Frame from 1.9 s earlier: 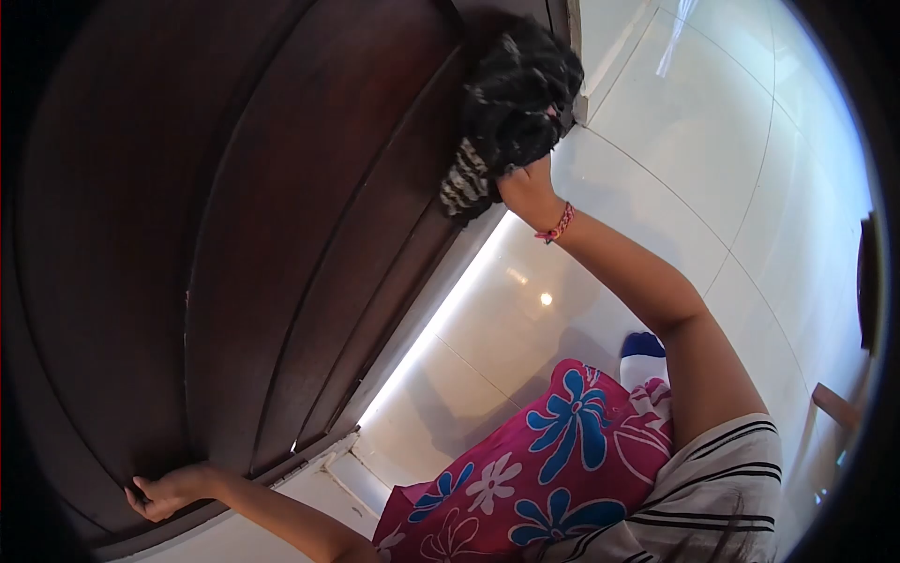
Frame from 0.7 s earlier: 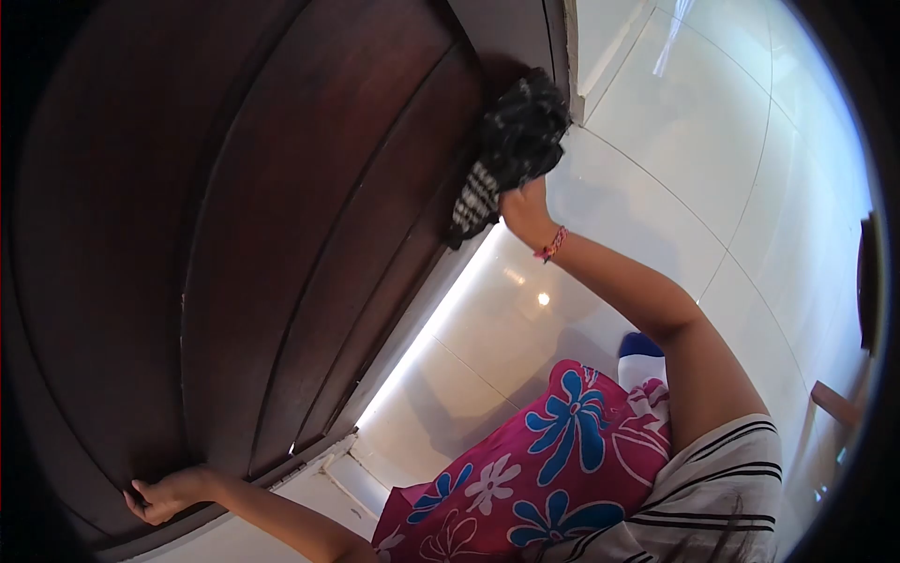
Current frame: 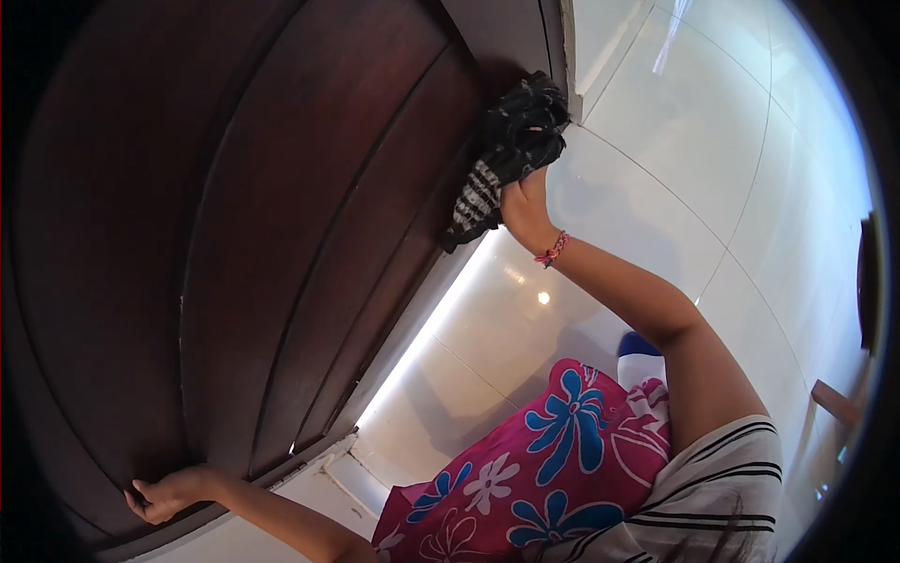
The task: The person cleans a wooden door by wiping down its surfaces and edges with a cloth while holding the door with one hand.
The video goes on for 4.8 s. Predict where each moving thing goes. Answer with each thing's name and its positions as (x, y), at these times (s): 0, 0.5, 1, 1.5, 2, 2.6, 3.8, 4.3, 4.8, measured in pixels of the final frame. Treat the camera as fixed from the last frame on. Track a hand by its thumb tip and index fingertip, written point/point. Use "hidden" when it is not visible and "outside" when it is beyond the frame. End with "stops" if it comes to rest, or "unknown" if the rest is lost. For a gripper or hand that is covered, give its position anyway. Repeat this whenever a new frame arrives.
black cloth with white stripes: (509, 149) (531, 124) (522, 97) (487, 151) (494, 86) (511, 91) (499, 86) (526, 123) (510, 80)
right hand: (503, 162)/(495, 135) (525, 130)/(532, 108) (516, 109)/(513, 76) (484, 173)/(476, 140) (511, 68)/(517, 31) (509, 90)/(522, 59) (494, 91)/(484, 61) (515, 125)/(522, 99) (503, 82)/(524, 40)

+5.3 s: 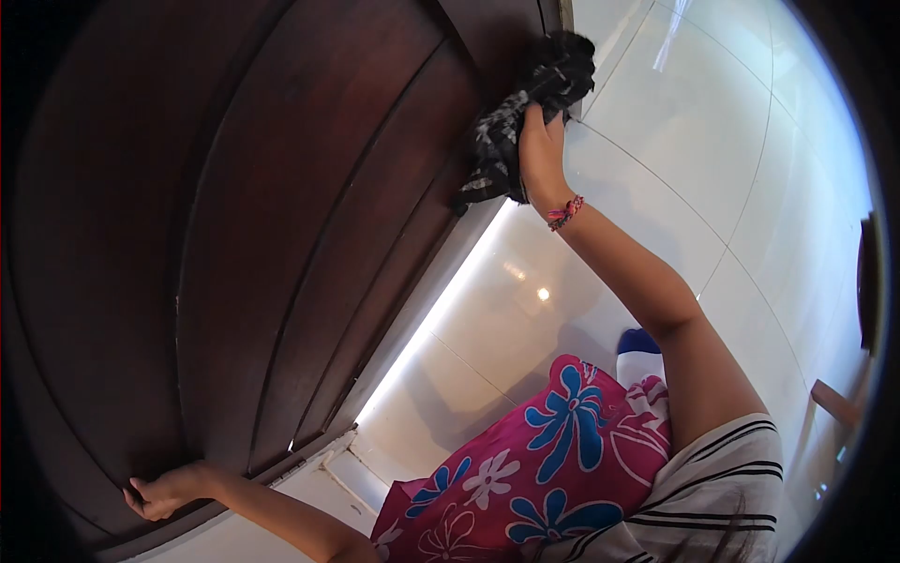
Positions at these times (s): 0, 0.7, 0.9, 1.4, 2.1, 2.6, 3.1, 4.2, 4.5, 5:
black cloth with white stripes: (529, 110) (515, 114) (499, 110) (537, 117) (510, 81) (528, 91) (525, 91) (493, 214) (544, 119) (523, 159)
left hand: (127, 480)/(122, 482) (127, 479)/(122, 482) (128, 479)/(123, 482) (127, 479)/(123, 483) (128, 478)/(122, 482) (124, 473)/(119, 474) (124, 464)/(114, 466) (161, 438)/(120, 464) (256, 417)/(201, 416) (315, 423)/(281, 410)
right hand: (527, 104)/(529, 86) (505, 121)/(509, 88) (491, 124)/(494, 78) (536, 108)/(535, 91) (500, 86)/(512, 46) (528, 93)/(539, 64) (521, 89)/(528, 60) (487, 216)/(489, 194) (540, 110)/(529, 104) (516, 157)/(511, 141)

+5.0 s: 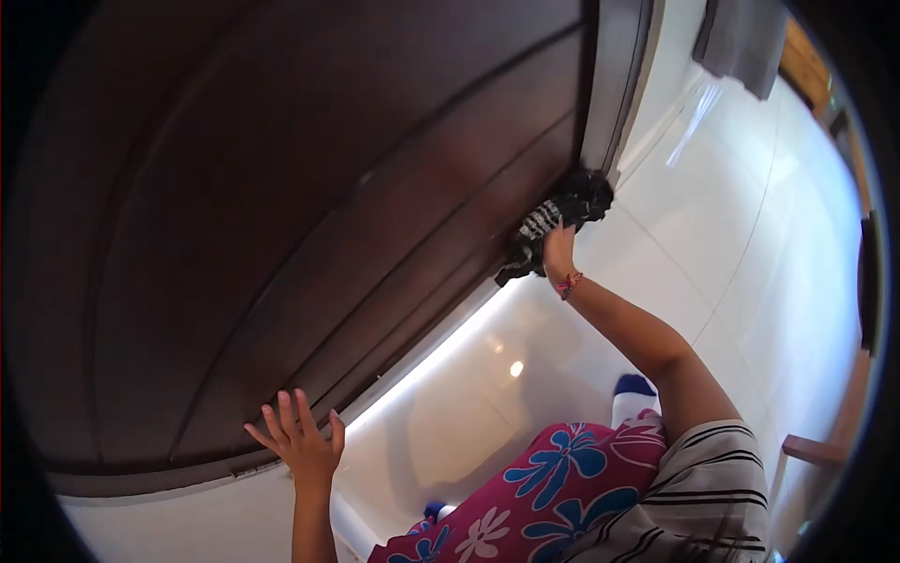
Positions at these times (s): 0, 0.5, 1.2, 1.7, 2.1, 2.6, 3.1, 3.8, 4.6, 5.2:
black cloth with white stripes: (557, 220) (88, 186) (159, 161) (141, 396) (148, 365) (120, 390) (106, 450) (127, 458) (167, 463) (181, 488)
left hand: (323, 414)/(297, 391) (306, 424)/(277, 411) (271, 170)/(104, 129) (201, 363)/(155, 348) (187, 376)/(115, 342) (131, 442)/(72, 406) unknown
right hand: (552, 216)/(549, 202) (154, 251)/(37, 231) unknown

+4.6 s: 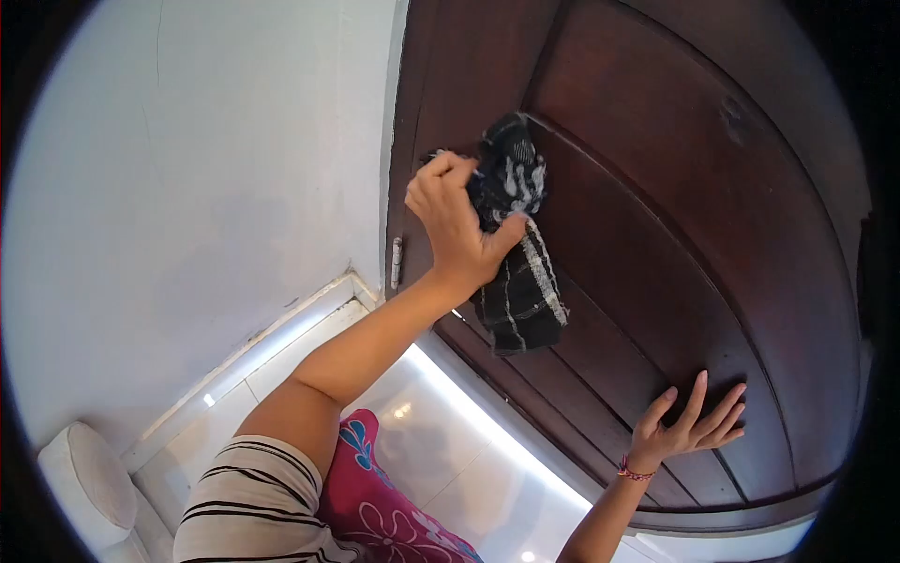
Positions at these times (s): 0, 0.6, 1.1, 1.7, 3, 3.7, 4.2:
black cloth with white stripes: (506, 225) (425, 200) (414, 139) (421, 253) (422, 327) (419, 337) (418, 275)
left hand: (520, 211)/(471, 162) (470, 220)/(423, 166) (445, 162)/(431, 108) (440, 286)/(439, 256) (432, 362)/(437, 340) (427, 364)/(423, 335) (450, 312)/(428, 272)
right hand: (679, 390)/(703, 370) (669, 398)/(686, 375) (668, 407)/(686, 381) (658, 407)/(677, 378) (654, 408)/(676, 386) (650, 410)/(673, 391) unknown

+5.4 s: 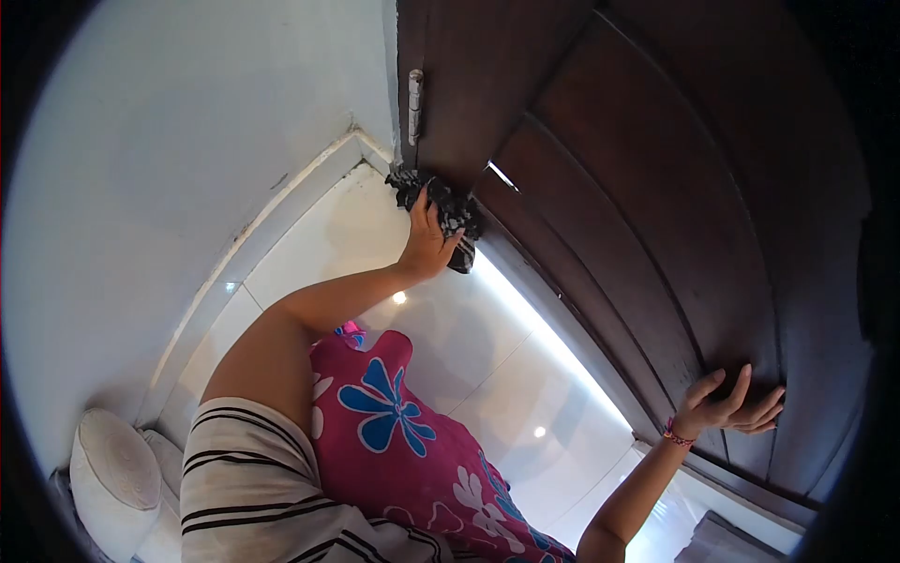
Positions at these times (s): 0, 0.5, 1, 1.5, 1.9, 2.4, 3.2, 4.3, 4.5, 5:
black cloth with white stripes: (440, 211) (452, 144) (445, 219) (456, 149) (443, 216) (450, 207) (492, 215) (539, 295) (565, 324) (575, 337)
left hand: (458, 231)/(435, 196) (489, 171)/(464, 120) (457, 219)/(433, 193) (491, 176)/(460, 119) (450, 204)/(417, 179) (471, 184)/(440, 143) (539, 266)/(538, 224) (471, 219)/(488, 203) (467, 245)/(492, 212) (458, 256)/(495, 222)

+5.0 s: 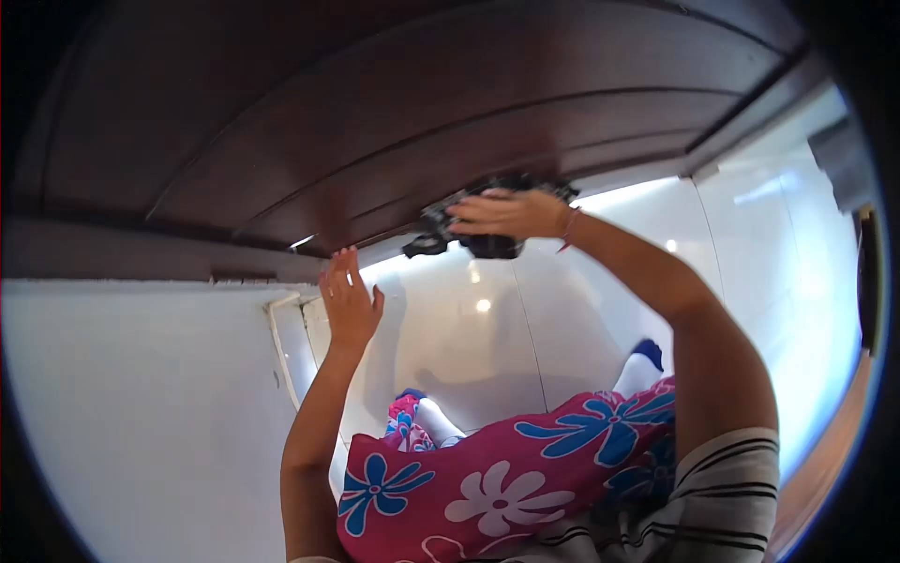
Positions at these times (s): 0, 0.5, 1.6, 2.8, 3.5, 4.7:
black cloth with white stripes: (489, 218) (514, 212) (625, 197) (651, 195) (700, 175) (699, 174)
right hand: (489, 217)/(451, 226) (502, 220)/(472, 218) (657, 173)/(627, 155) (669, 167)/(651, 160) (708, 147)/(692, 154) (689, 152)/(694, 159)

